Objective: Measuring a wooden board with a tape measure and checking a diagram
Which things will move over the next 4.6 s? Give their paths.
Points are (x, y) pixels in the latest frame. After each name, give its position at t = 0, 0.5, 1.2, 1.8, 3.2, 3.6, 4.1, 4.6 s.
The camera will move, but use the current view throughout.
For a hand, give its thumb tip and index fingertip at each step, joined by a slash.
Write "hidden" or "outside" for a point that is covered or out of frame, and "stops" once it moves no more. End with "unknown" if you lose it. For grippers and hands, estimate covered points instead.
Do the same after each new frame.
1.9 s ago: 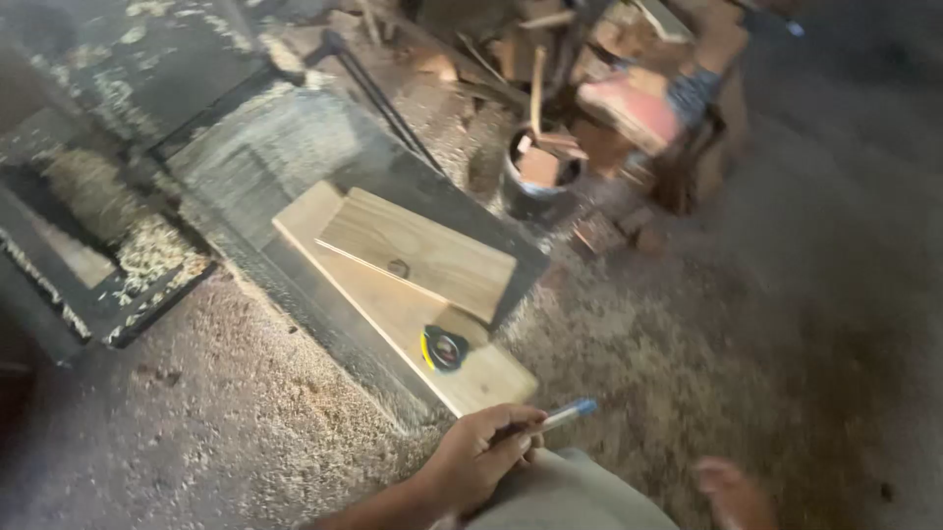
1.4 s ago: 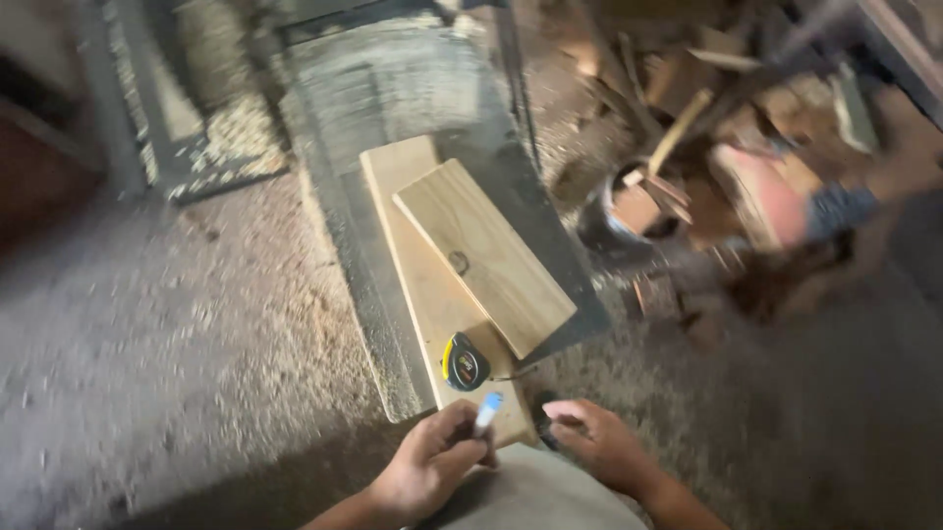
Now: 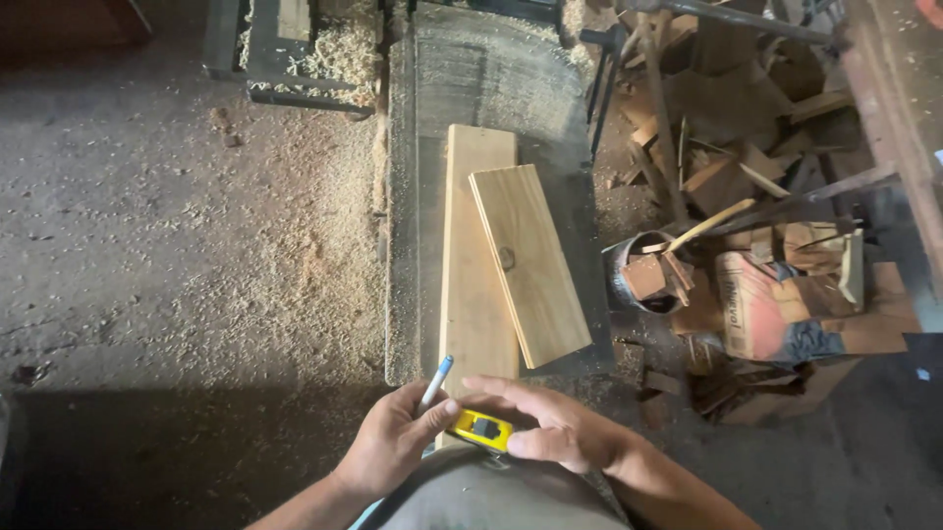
white pen with blue cap: (435, 384) (487, 420) (488, 403) (480, 302) (434, 382) (443, 388) (434, 396) (430, 399)
yellow and black tape measure: (482, 430) (524, 463) (551, 451) (623, 504) (596, 399) (583, 404) stops
left hand: (456, 403)/(440, 424) (491, 441)/(468, 461) (500, 453)/(493, 451) (485, 342)/(470, 351) (446, 402)/(447, 416) (453, 408)/(456, 420) (444, 416)/(451, 428) (440, 420)/(447, 432)
right hand: (513, 444)/(464, 385) (528, 468)/(503, 440) (548, 473)/(515, 435) (597, 483)/(592, 495) (586, 361)/(580, 379) (586, 367)/(574, 374) (580, 366)/(574, 362) (580, 367)/(572, 364)

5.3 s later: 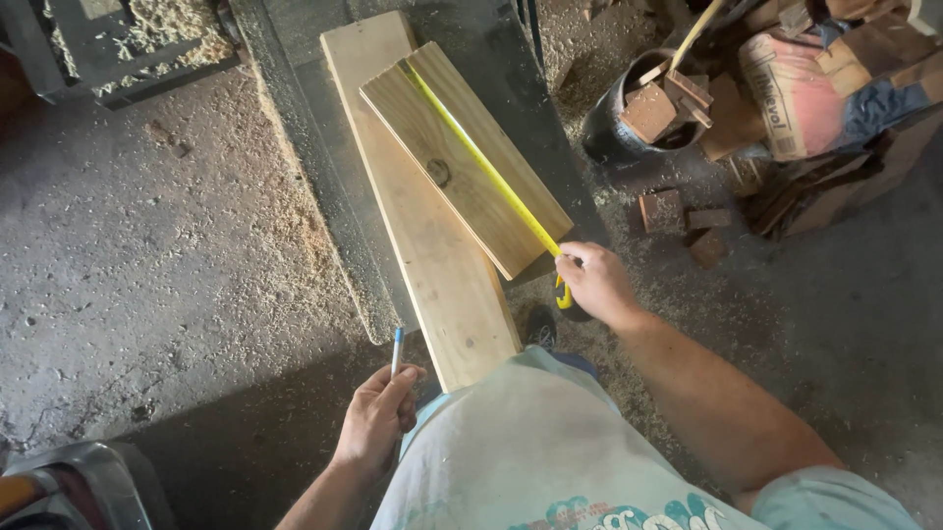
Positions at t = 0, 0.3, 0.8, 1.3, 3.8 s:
white pen with blue cap: (395, 356) (396, 354) (391, 364) (389, 365) (408, 164)
yellow and black tape measure: (570, 297) (576, 301) (580, 321) (585, 329) (695, 344)
left hand: (412, 371)/(425, 379) (410, 373)/(424, 380) (407, 379)/(415, 394) (404, 378)/(411, 395) (434, 165)/(456, 177)
right hand: (561, 260)/(557, 254) (563, 263)/(564, 255) (564, 280)/(553, 273) (567, 289)/(556, 284) (686, 311)/(657, 299)

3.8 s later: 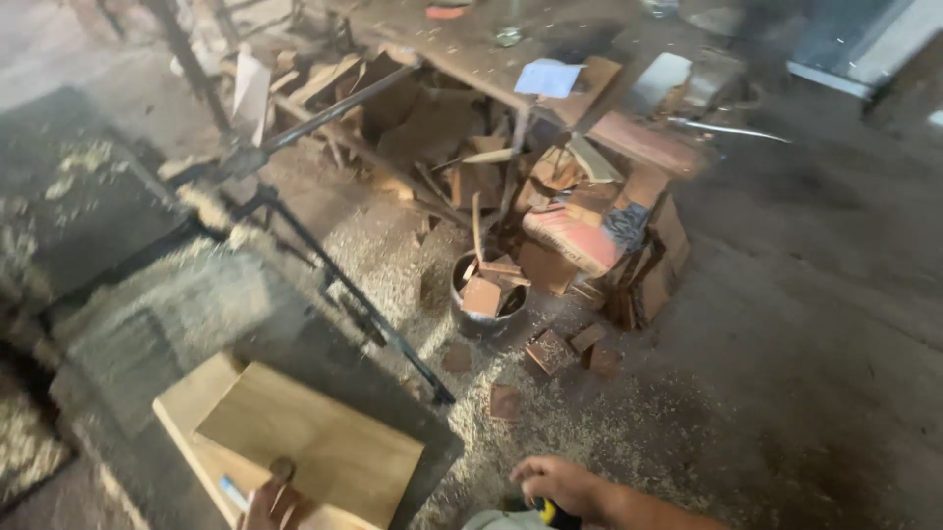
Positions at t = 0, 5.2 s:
yellow and black tape measure: (557, 512) (653, 182)
right hand: (530, 488)/(513, 484) (638, 154)/(631, 161)

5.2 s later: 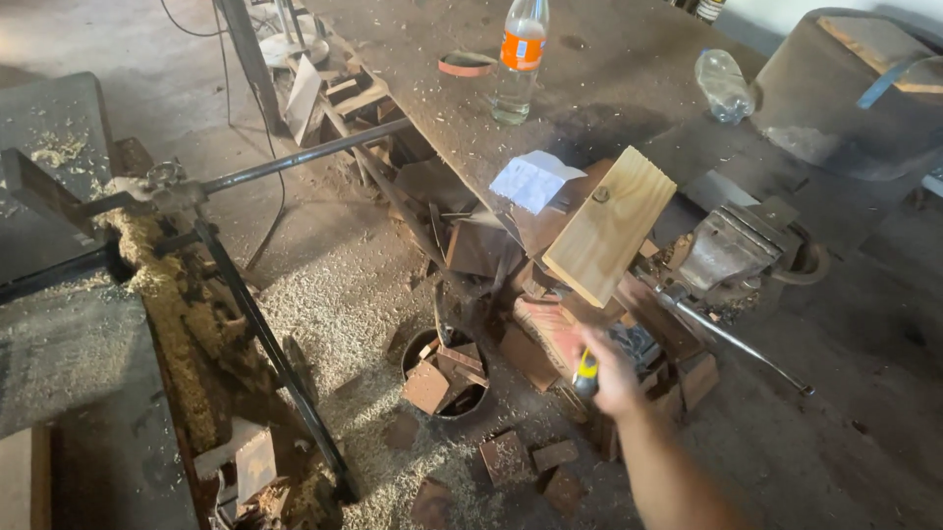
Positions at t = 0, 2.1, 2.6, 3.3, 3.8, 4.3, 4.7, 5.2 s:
yellow and black tape measure: (586, 377) (545, 214) (547, 204) (440, 263) outside outside outside outside
white paper sheet with a diagram: (533, 180) (520, 177) (521, 176) (378, 184) outside outside outside outside
right hand: (577, 332)/(571, 335) (533, 174)/(550, 168) (540, 166)/(553, 170) (420, 225)/(414, 194) outside/(112, 529) outside outside outside

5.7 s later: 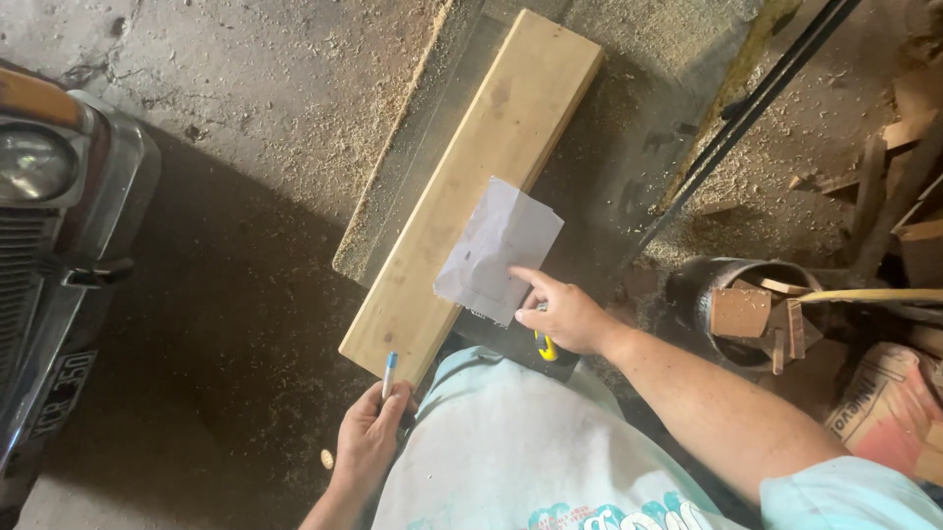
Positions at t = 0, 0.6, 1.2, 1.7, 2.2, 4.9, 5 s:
white pen with blue cap: (387, 378) (401, 366) (393, 379) (388, 383) (398, 342) hidden (276, 364)
yellow and black tape measure: (550, 344) (563, 361) (546, 324) (538, 357) (545, 359) hidden hidden
white paper sheet with a diagram: (498, 252) (499, 249) (499, 249) (499, 249) (499, 249) hidden (406, 233)
left hand: (403, 386)/(417, 398) (413, 380)/(425, 384) (404, 393)/(416, 398) (402, 394)/(414, 403) (414, 354)/(424, 365) unknown
right hand: (523, 314)/(511, 273) (549, 325)/(539, 314) (527, 344)/(534, 293) (517, 348)/(511, 338) (524, 349)/(520, 338) unknown

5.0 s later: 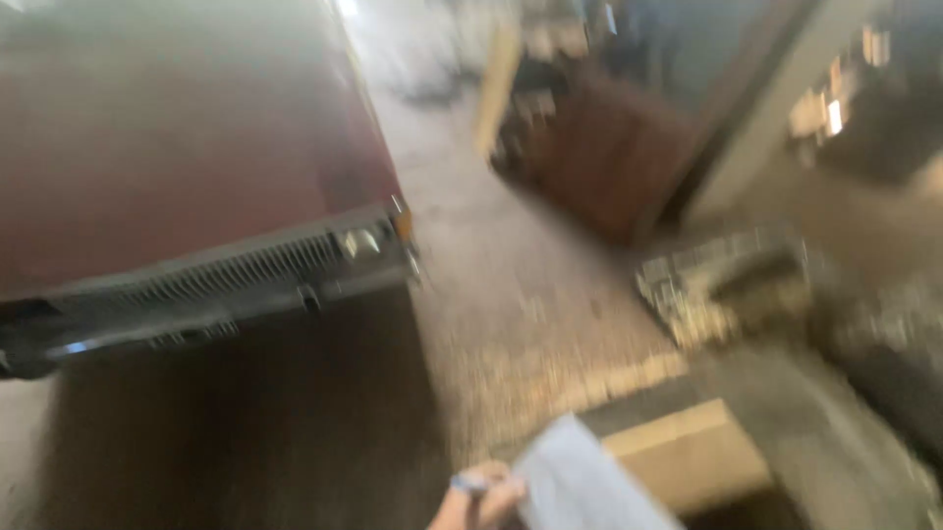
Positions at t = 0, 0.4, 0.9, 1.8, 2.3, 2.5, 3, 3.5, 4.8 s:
white pen with blue cap: (471, 484) outside outside outside outside outside outside outside outside
white paper sheet with a diagram: (589, 483) outside outside outside outside outside outside stops
left hand: (520, 490)/(507, 477) outside outside outside outside outside outside outside outside
right hand: (651, 510)/(632, 496) outside outside outside outside outside outside outside outside

